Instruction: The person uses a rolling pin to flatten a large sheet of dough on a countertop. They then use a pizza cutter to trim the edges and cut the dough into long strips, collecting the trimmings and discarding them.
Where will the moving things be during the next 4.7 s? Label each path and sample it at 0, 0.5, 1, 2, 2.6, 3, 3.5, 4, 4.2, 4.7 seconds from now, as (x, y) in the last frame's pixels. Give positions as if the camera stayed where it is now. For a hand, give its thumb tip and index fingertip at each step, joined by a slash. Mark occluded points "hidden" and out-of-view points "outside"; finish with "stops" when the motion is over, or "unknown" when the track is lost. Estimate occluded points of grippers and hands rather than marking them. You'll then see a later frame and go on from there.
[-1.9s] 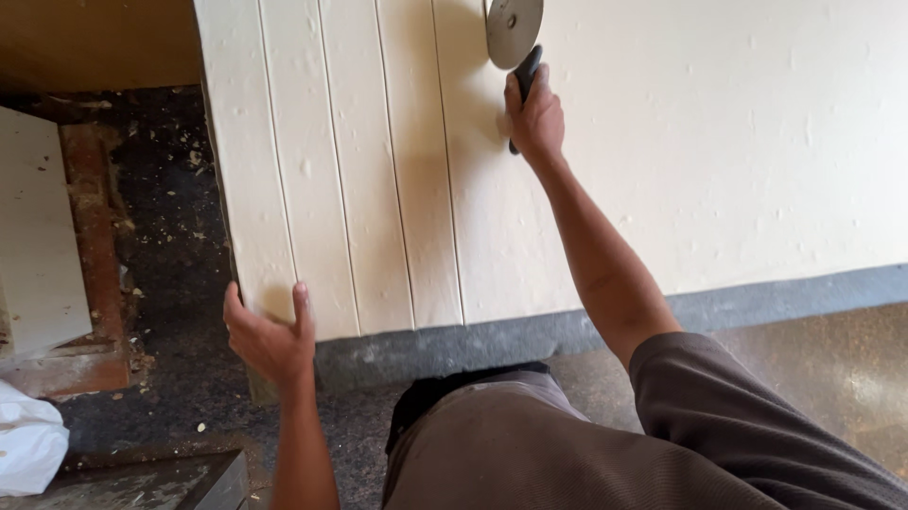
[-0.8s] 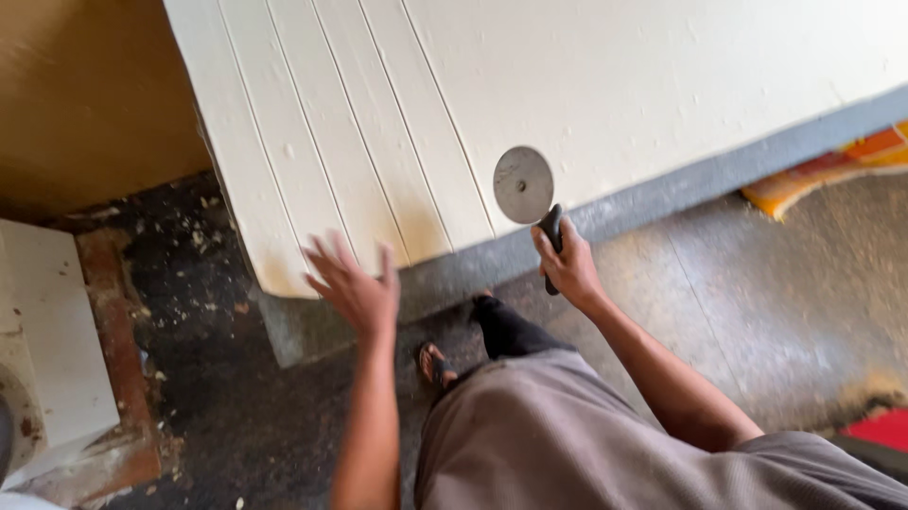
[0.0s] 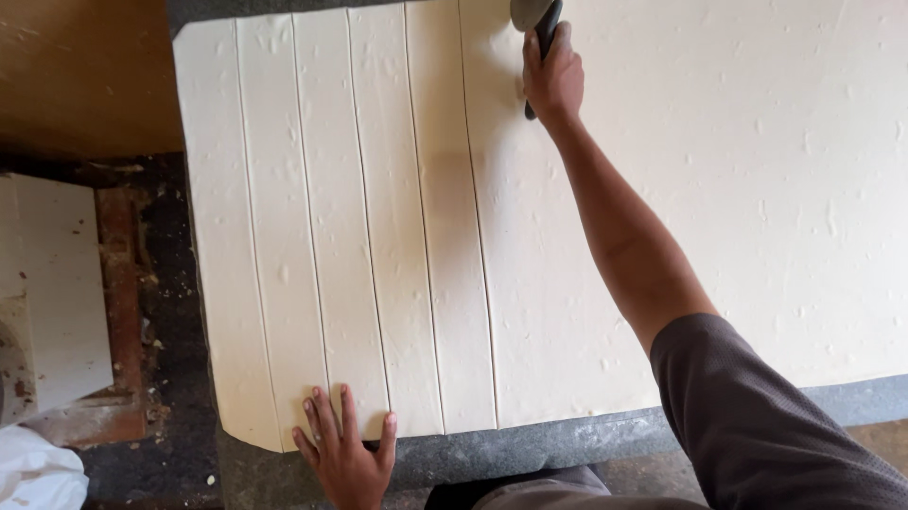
pizza cutter with black handle: (533, 14) (521, 62) (585, 338) (572, 14) (559, 11) (563, 27) (605, 212) (627, 425) (650, 362) outside
left hand: (388, 416)/(341, 387) (383, 411)/(335, 383) (397, 416)/(351, 376) (414, 417)/(363, 391) (417, 408)/(365, 385) (417, 412)/(365, 386) (426, 395)/(372, 360) (451, 379)/(398, 348) (472, 384)/(419, 355) (484, 363)/(429, 339)
right hand: (530, 34)/(547, 45) (515, 92)/(533, 97) (575, 369)/(591, 368) (565, 39)/(583, 48) (548, 11)/(562, 19) (560, 45)/(580, 49) (594, 242)/(615, 241) (623, 458)/(635, 452) (642, 388)/(652, 388) (657, 20)/(667, 33)

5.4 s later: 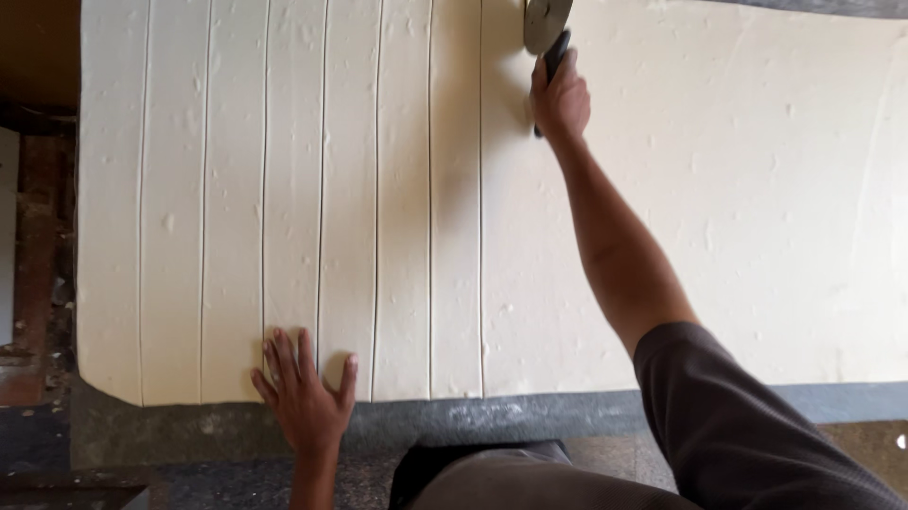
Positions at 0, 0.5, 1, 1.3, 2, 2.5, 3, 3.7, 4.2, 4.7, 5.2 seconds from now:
pizza cutter with black handle: (548, 34) (559, 234) (534, 421) (570, 267) (575, 36) (567, 107) (541, 278) (532, 432) (580, 406) (576, 355) (488, 393)
left hand: (350, 359)/(300, 329) (352, 366)/(302, 328) (359, 353)/(306, 318) (373, 368)/(322, 332) (367, 379)/(319, 349) (367, 380)/(317, 350) (347, 370)/(292, 345) (332, 364)/(280, 333) (324, 386)/(278, 351) (335, 391)/(287, 364) (349, 417)/(297, 388)
right hand: (541, 61)/(561, 60) (545, 261)/(564, 262) (529, 451)/(547, 449) (556, 301)/(568, 306) (571, 41)/(583, 51) (560, 131)/(582, 128) (536, 307)/(553, 304) (527, 466)/(541, 464) (562, 430)/(562, 427) (562, 379)/(564, 376) (481, 423)/(488, 420)

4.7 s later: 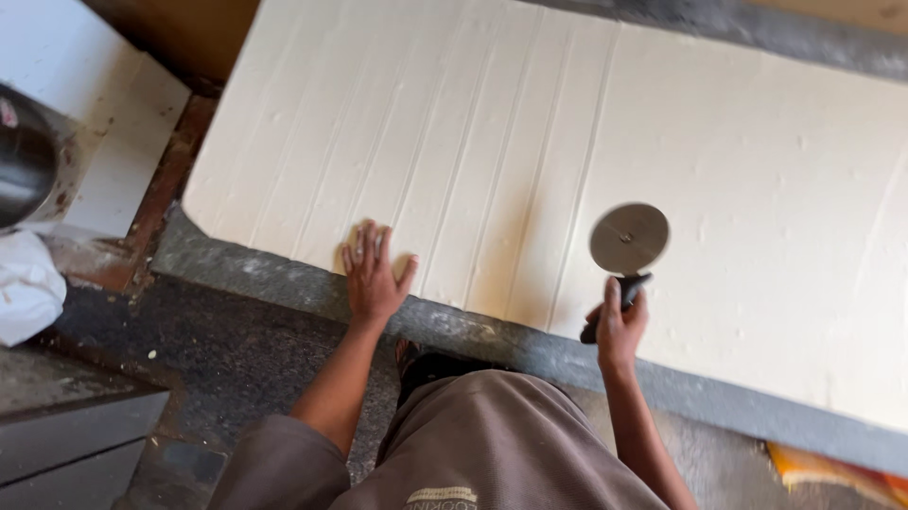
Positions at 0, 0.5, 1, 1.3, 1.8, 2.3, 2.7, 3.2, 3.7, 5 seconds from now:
pizza cutter with black handle: (627, 259) (545, 262) (484, 272) (487, 271) (533, 283) (640, 275) (727, 256) (722, 198) (632, 259) (605, 226)
left hand: (413, 255)/(384, 224) (419, 277)/(387, 241) (206, 223)/(168, 211) (312, 232)/(274, 210) (359, 224)/(326, 196) (471, 238)/(447, 203) (513, 242)/(486, 204) (492, 255)/(466, 216) (496, 253)/(472, 221) (502, 262)/(486, 228)
right hand: (610, 278)/(611, 285) (534, 287)/(538, 295) (475, 297)/(485, 308) (478, 296)/(487, 307) (523, 306)/(529, 315) (627, 295)/(628, 304) (709, 275)/(709, 284) (709, 220)/(712, 221) (628, 284)/(629, 286) (599, 250)/(600, 257)

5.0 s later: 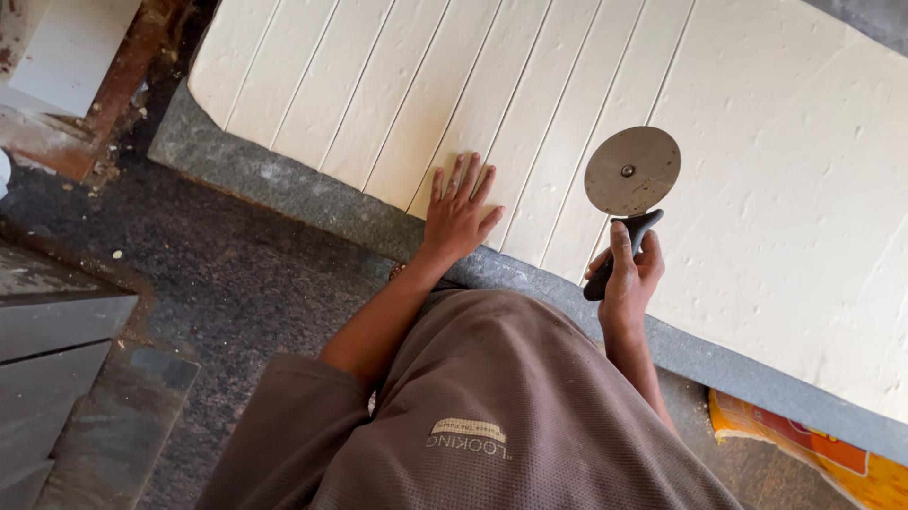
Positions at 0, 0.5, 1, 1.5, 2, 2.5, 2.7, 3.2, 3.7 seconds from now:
pizza cutter with black handle: (630, 197) (624, 200) (630, 206) (621, 211) (622, 211) (634, 211) (640, 219) (648, 213) (650, 217)
left hand: (501, 208)/(490, 166) (505, 200)/(499, 154) (504, 198)/(495, 150) (503, 196)/(495, 148) (502, 194)/(494, 146) (503, 193)/(494, 143) (508, 197)/(500, 146) stops
right hand: (617, 223)/(615, 230) (615, 224)/(604, 235) (621, 231)/(609, 241) (611, 235)/(601, 245) (613, 235)/(603, 246) (619, 237)/(611, 246) (626, 243)/(615, 251) (641, 239)/(628, 247) (642, 242)/(629, 251)

